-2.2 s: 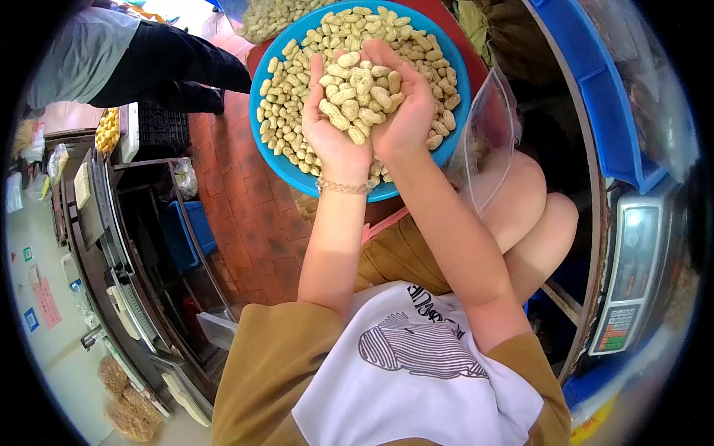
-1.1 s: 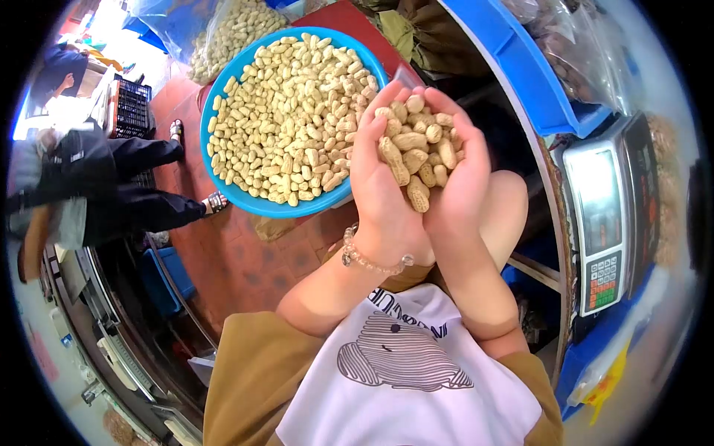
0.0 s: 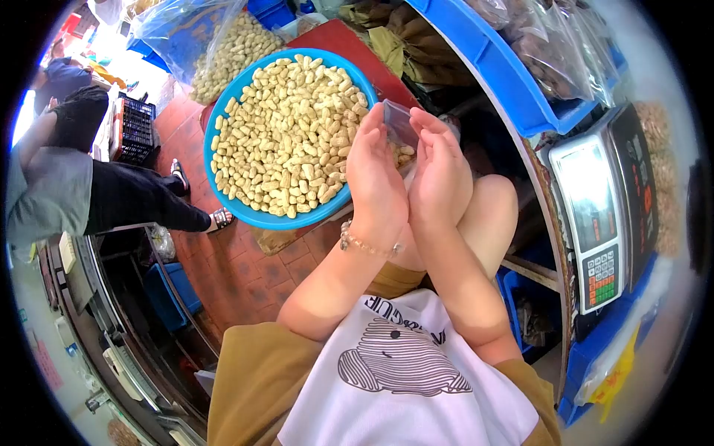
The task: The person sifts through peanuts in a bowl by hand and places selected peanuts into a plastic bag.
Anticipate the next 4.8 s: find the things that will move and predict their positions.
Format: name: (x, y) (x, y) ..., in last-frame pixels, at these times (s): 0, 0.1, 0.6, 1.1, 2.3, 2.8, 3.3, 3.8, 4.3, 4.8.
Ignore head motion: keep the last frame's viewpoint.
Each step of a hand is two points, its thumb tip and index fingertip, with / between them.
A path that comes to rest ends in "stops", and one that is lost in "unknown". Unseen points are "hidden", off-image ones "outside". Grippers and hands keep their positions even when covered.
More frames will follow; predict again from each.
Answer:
handful of peanuts: hidden hidden hidden hidden hidden hidden hidden hidden (287, 122) (270, 125)
left hand: (375, 129)/(377, 105) (374, 134)/(381, 109) (323, 171)/(330, 169) (264, 91)/(259, 84) (270, 88)/(268, 82) (279, 105)/(289, 106) (268, 123)/(275, 119) (276, 142)/(269, 131) (260, 114)/(272, 100) (237, 123)/(246, 97)
right hand: (427, 131)/(416, 113) (429, 133)/(420, 114) (385, 158)/(378, 140) (295, 131)/(297, 115) (281, 108)/(296, 93) (282, 122)/(296, 104) (276, 119)/(285, 122) (277, 129)/(285, 120) (293, 99)/(286, 99) (291, 98)/(277, 88)

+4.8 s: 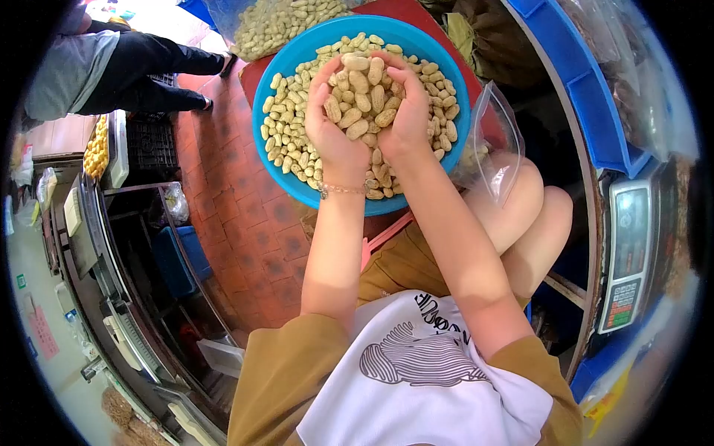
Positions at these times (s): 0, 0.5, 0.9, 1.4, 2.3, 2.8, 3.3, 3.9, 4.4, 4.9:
handful of peanuts: (361, 97) (366, 107) (379, 105) (370, 89) (510, 157) (508, 174) (501, 169) (511, 155) (504, 158) (504, 158)
left hand: (322, 86)/(335, 57) (324, 101)/(330, 70) (346, 94)/(364, 65) (332, 73)/(344, 44) (466, 109)/(497, 86) (488, 145)/(498, 115) (488, 138)/(483, 108) (490, 125)/(481, 99) (498, 150)/(476, 135) (489, 135)/(476, 141)
right hand: (393, 71)/(376, 55) (401, 85)/(377, 61) (408, 77)/(392, 60) (401, 61)/(384, 43) (555, 140)/(538, 103) (539, 159)/(531, 142) (526, 147)/(520, 130) (545, 144)/(534, 123) (539, 143)/(553, 131) (540, 138)/(541, 146)

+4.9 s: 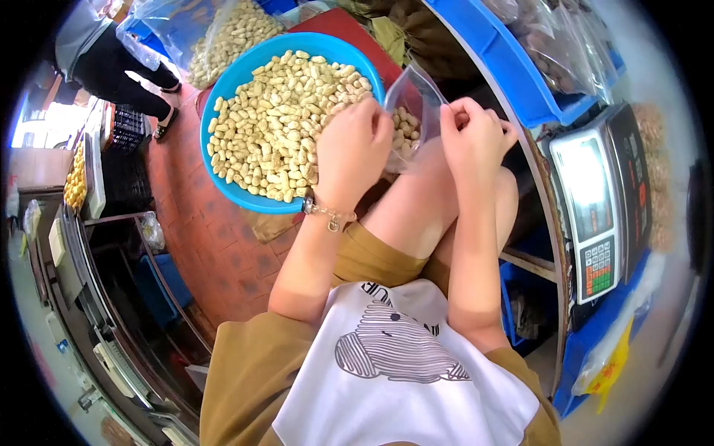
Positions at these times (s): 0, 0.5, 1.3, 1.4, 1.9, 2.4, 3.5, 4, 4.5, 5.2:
handful of peanuts: hidden hidden hidden hidden hidden hidden (277, 108) (271, 108) (292, 112) hidden
left hand: (384, 113)/(377, 122) (234, 122)/(250, 122) (288, 87)/(282, 74) (286, 84)/(282, 74) (282, 83)/(282, 79) (282, 90)/(290, 92) (246, 101)/(261, 83) (250, 105)/(266, 85) (287, 104)/(285, 96) (226, 131)/(235, 128)
right hand: (448, 108)/(451, 115) (292, 126)/(288, 113) (291, 73)/(307, 66) (294, 71)/(310, 66) (287, 87)/(295, 79) (288, 95)/(300, 86) (295, 79)/(282, 77) (269, 99)/(273, 89) (279, 110)/(290, 102) (319, 77)/(320, 74)

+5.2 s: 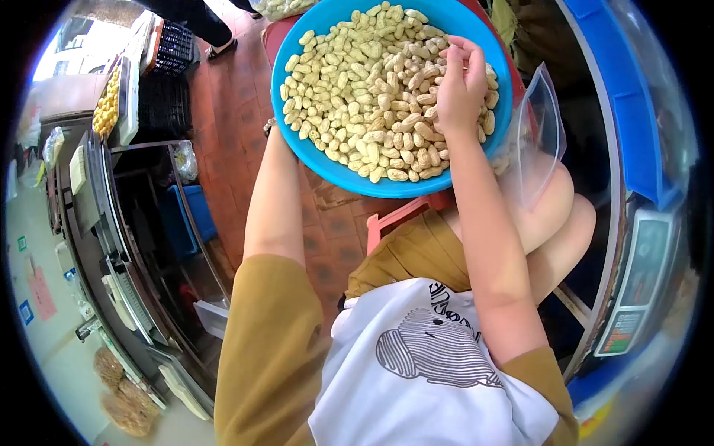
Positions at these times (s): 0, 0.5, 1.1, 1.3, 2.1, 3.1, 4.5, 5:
left hand: (299, 73)/(310, 71) (236, 100)/(248, 93) (412, 65)/(393, 50) (413, 65)/(400, 56) (313, 85)/(303, 73) (319, 102)/(314, 72) (291, 98)/(291, 91) (388, 75)/(381, 66)
right hand: (452, 48)/(449, 43) (443, 50)/(437, 48) (400, 62)/(421, 41) (395, 66)/(405, 48) (403, 61)/(405, 69) (406, 63)/(407, 70) (406, 62)/(407, 68) (414, 63)/(418, 61)

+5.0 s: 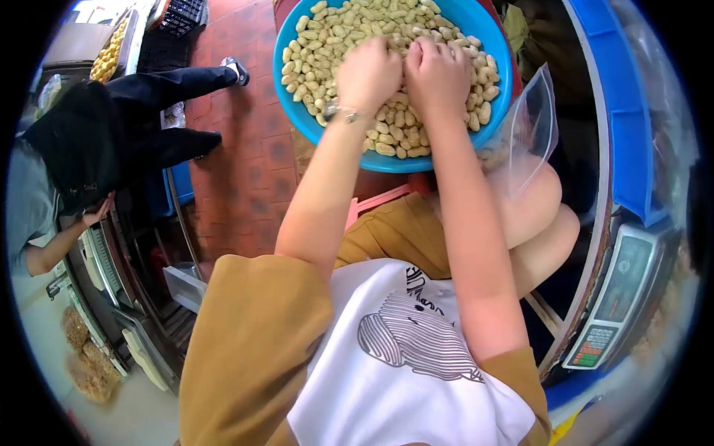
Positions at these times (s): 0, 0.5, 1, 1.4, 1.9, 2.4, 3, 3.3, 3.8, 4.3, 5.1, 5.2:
handful of peanuts: hidden hidden (401, 56) (397, 51) (400, 55) (395, 48) (389, 46) (374, 48) (401, 55) (426, 57) hidden hidden
left hand: (391, 53)/(386, 45) (386, 33)/(394, 30) (370, 24)/(385, 13) (367, 31)/(381, 13) (357, 34)/(376, 10) (354, 28)/(369, 1) (360, 31)/(380, 3) (347, 28)/(370, 6) (388, 30)/(385, 20) (282, 56)/(283, 54) (243, 100)/(243, 94) (253, 104)/(257, 101)
right hand: (420, 45)/(423, 45) (401, 37)/(398, 33) (443, 27)/(424, 16) (437, 32)/(420, 16) (453, 41)/(433, 26) (449, 41)/(431, 24) (420, 29)/(419, 23) (404, 29)/(408, 28) (413, 25)/(401, 23) (443, 37)/(420, 29) (471, 51)/(462, 36) (467, 49)/(458, 36)

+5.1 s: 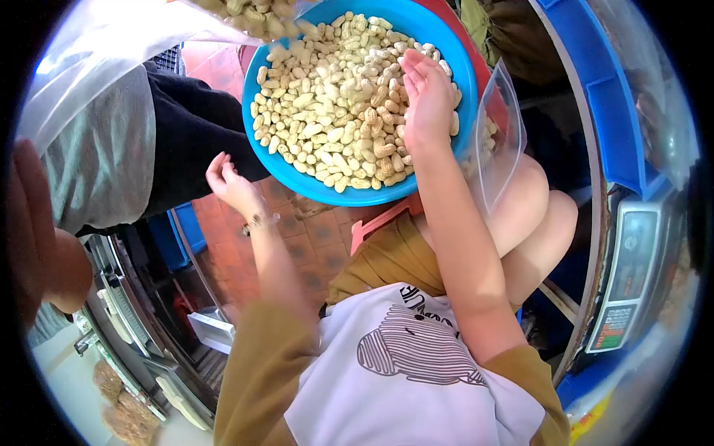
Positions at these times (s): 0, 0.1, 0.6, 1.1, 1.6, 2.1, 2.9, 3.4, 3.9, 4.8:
left hand: (225, 159)/(223, 152) (231, 166)/(234, 162) (339, 109)/(307, 93) (349, 100)/(340, 85) (292, 99)/(297, 90) (333, 76)/(332, 60) (293, 93)/(300, 73) (295, 101)/(285, 85) (294, 123)/(282, 101) (294, 130)/(263, 115)
right hand: (421, 64)/(410, 51) (417, 64)/(407, 52) (371, 85)/(382, 62) (355, 85)/(374, 58) (397, 66)/(404, 51) (353, 75)/(381, 38) (388, 59)/(402, 44) (396, 66)/(410, 52) (427, 70)/(428, 53) (422, 108)/(437, 71)

